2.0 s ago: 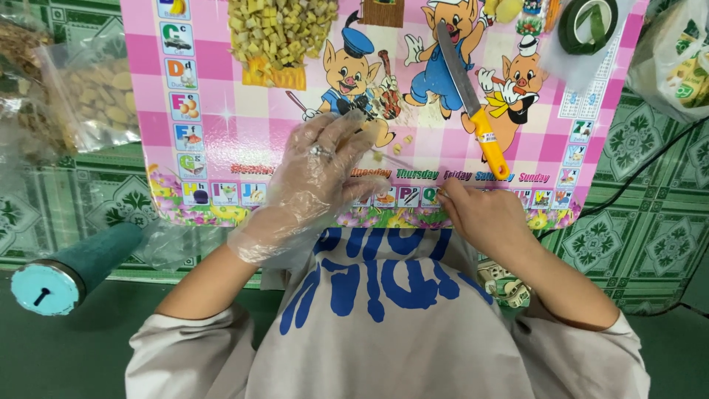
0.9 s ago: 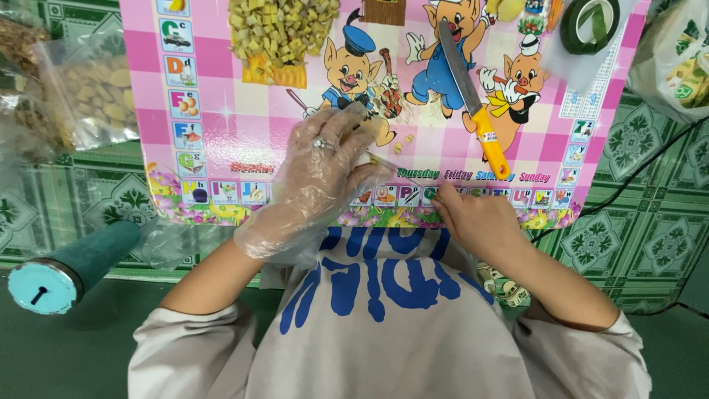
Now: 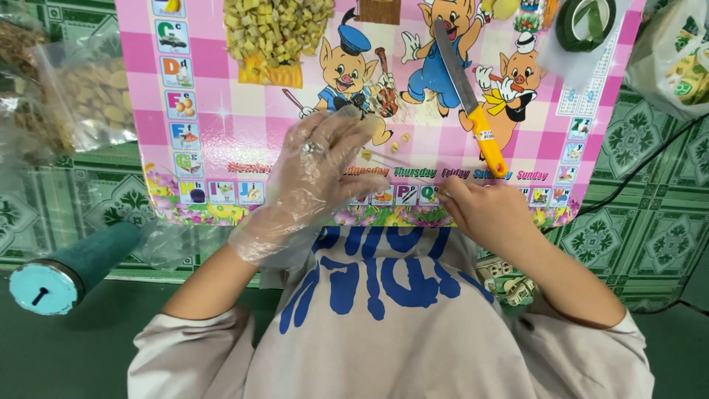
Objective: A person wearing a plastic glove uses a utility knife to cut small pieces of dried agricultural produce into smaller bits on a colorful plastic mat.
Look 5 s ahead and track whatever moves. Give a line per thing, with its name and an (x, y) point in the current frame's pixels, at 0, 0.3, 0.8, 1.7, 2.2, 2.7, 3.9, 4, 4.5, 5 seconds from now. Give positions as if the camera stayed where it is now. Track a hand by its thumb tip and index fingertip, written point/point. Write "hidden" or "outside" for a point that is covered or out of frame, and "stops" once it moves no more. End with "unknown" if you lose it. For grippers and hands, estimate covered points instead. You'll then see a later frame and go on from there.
left hand: (393, 185)/(375, 129) (392, 186)/(369, 137) (386, 184)/(367, 143) (386, 182)/(367, 148) (392, 183)/(365, 137) (389, 183)/(366, 136) (381, 160)/(374, 149) (385, 165)/(374, 151) (391, 178)/(370, 137) (387, 177)/(369, 143)
right hand: (445, 197)/(450, 191) (441, 192)/(444, 185) (445, 192)/(448, 183) (444, 196)/(450, 191) (444, 204)/(448, 195) (445, 205)/(447, 195) (453, 203)/(457, 195) (461, 204)/(465, 196) (443, 200)/(448, 193) (441, 199)/(445, 190)

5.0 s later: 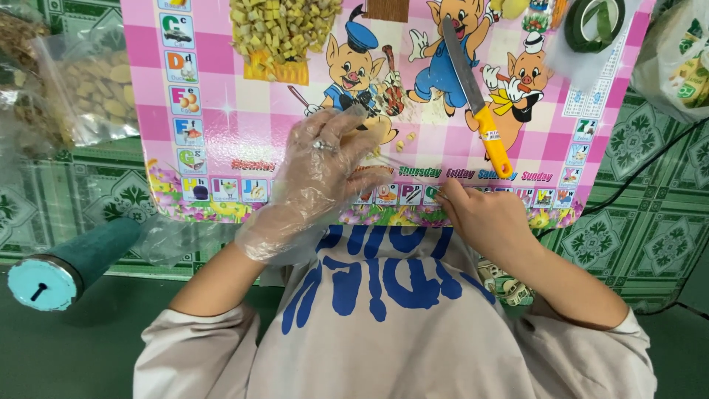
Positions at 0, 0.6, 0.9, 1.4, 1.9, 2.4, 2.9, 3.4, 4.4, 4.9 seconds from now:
utility knife with wrapped silver handle: (429, 180) (432, 178) (434, 177) (433, 175) (505, 157) (536, 135) (538, 133) (594, 115) (598, 96) (599, 95)
small bunch of yellow produce bits: (376, 153) (375, 154) (376, 154) (392, 148) (396, 146) hidden hidden hidden hidden hidden
left hand: (391, 176)/(374, 141) (390, 178)/(374, 142) (392, 180)/(376, 141) (396, 170)/(381, 147) (396, 179)/(397, 126) (375, 81)/(376, 84) (376, 111)/(316, 24) (368, 86)/outside (567, 2)/outside outside
right hand: (445, 198)/(449, 190) (447, 194)/(452, 186) (447, 190)/(451, 183) (442, 187)/(447, 179) (526, 181)/(537, 176) (540, 167)/(541, 161) (533, 161)/(531, 162) (573, 138)/(557, 136) (578, 115)/(561, 121) (580, 114)/(561, 121)

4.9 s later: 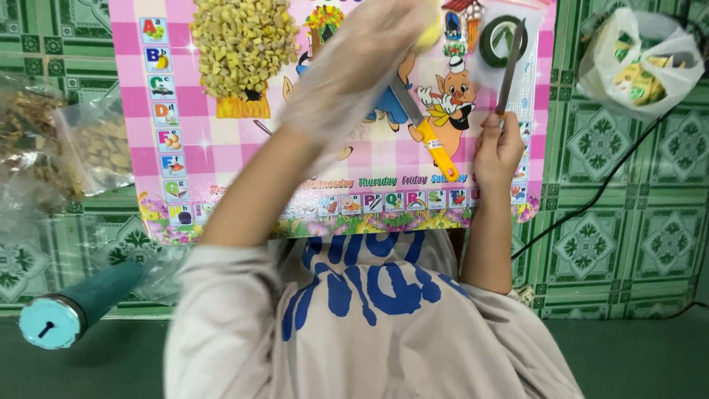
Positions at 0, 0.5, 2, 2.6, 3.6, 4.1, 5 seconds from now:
utility knife with wrapped silver handle: (503, 100) (436, 103) (347, 153) (349, 156) (384, 167) (489, 105) (449, 26)
round yellow produce slice: (428, 35) (334, 159) (342, 155) (341, 157) (348, 156) (351, 149) (355, 134)
left hand: (429, 18)/(426, 14) (335, 163)/(330, 158) (351, 168)/(349, 129) (348, 170)/(343, 132) (356, 165)/(351, 146) (375, 165)/(360, 138) (365, 157)/(359, 127)
right hand: (491, 116)/(483, 126) (461, 138)/(466, 122) (398, 196)/(375, 175) (397, 195)/(374, 173) (409, 194)/(425, 187) (500, 133)/(516, 137) (446, 88)/(459, 114)

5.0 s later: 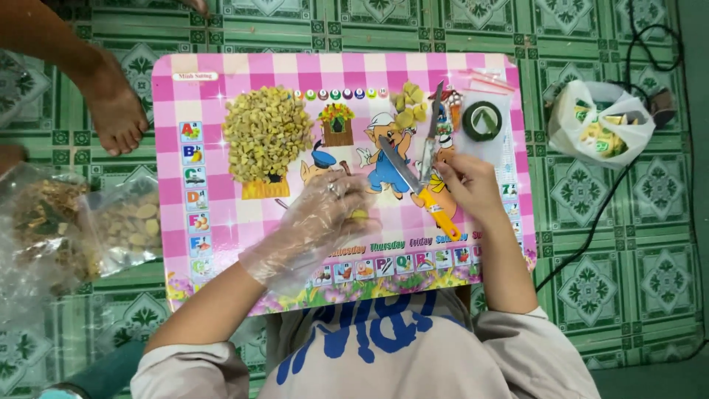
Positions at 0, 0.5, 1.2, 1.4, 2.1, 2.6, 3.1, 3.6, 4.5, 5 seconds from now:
round yellow produce slice: (359, 214) (359, 211) (356, 207) (359, 208) (361, 201) (357, 196) (355, 197) (356, 194) (349, 192) (353, 210)
left hand: (370, 233)/(362, 208) (374, 234)/(367, 202) (371, 224)/(363, 199) (370, 223)/(363, 199) (376, 218)/(369, 194) (367, 215)/(360, 188) (363, 214)/(363, 186) (366, 212)/(365, 188) (354, 210)/(354, 185) (366, 237)/(357, 197)
right hand: (435, 164)/(449, 184) (480, 157)/(466, 155) (495, 160)/(481, 175) (486, 215)/(470, 219) (441, 274)/(438, 266) (423, 228)/(422, 221) (427, 221)/(426, 216) (414, 245)/(415, 240) (456, 278)/(435, 274) (426, 206)/(438, 201)

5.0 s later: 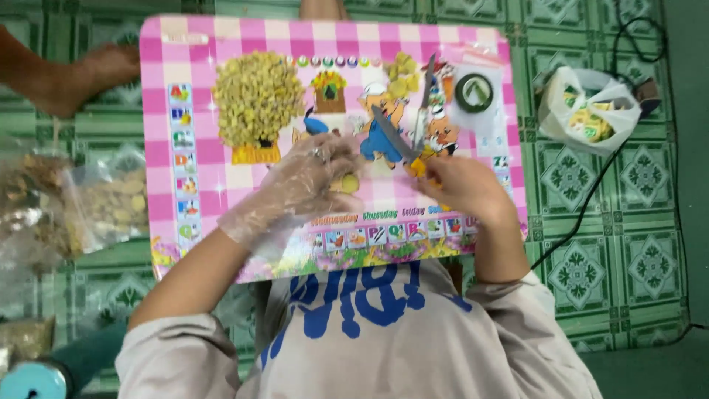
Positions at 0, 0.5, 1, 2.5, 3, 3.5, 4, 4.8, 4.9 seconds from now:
yellow-handled knife: (410, 157) (408, 163) (398, 162) (372, 162) (378, 171) (404, 180) (388, 177) (408, 190) (421, 192)
left hand: (360, 210)/(351, 169) (348, 209)/(346, 135) (345, 221)/(356, 150) (352, 202)/(347, 168) (353, 193)/(345, 166) (351, 194)/(345, 167) (348, 204)/(348, 164) (356, 199)/(350, 173) (355, 198)/(349, 173)
right hand: (420, 185)/(432, 181) (441, 179)/(437, 174) (430, 190)/(428, 178) (411, 189)/(413, 177) (410, 203)/(419, 194) (456, 211)/(461, 198) (434, 212)/(449, 198) (447, 221)/(465, 220) (460, 222)/(476, 215)

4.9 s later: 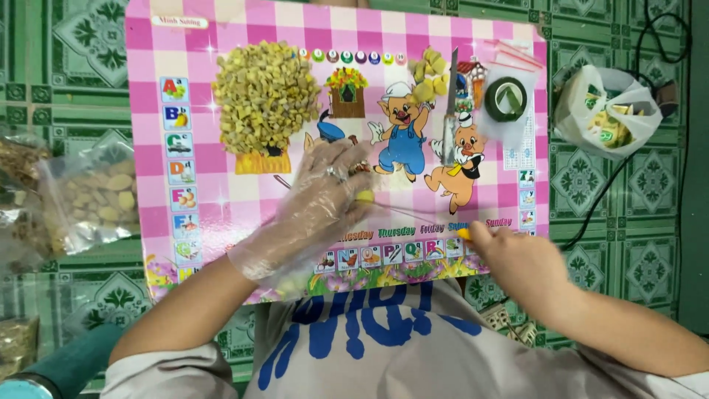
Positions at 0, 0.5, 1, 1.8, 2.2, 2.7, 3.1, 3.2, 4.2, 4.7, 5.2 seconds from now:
yellow-handled knife: (455, 231) (475, 216) (450, 200) (448, 208) (461, 215) (464, 206) (453, 202) (453, 202) (426, 203) (428, 194) (418, 199)
left hand: (373, 216)/(368, 188) (374, 212)/(375, 172) (379, 225)/(375, 168) (373, 223)/(372, 174) (377, 226)/(370, 177) (364, 222)/(375, 176) (385, 213)/(381, 189) (386, 214)/(382, 190) (358, 228)/(371, 174) (355, 229)/(364, 174) (359, 227)/(366, 177)
right hand: (476, 241)/(492, 235) (495, 225)/(509, 211) (466, 205)/(477, 188) (472, 216)/(465, 196) (481, 220)/(479, 206) (483, 208)/(482, 195) (469, 207)/(473, 189) (468, 206)/(470, 187) (433, 207)/(438, 196) (438, 199)/(444, 189) (426, 202)/(430, 190)

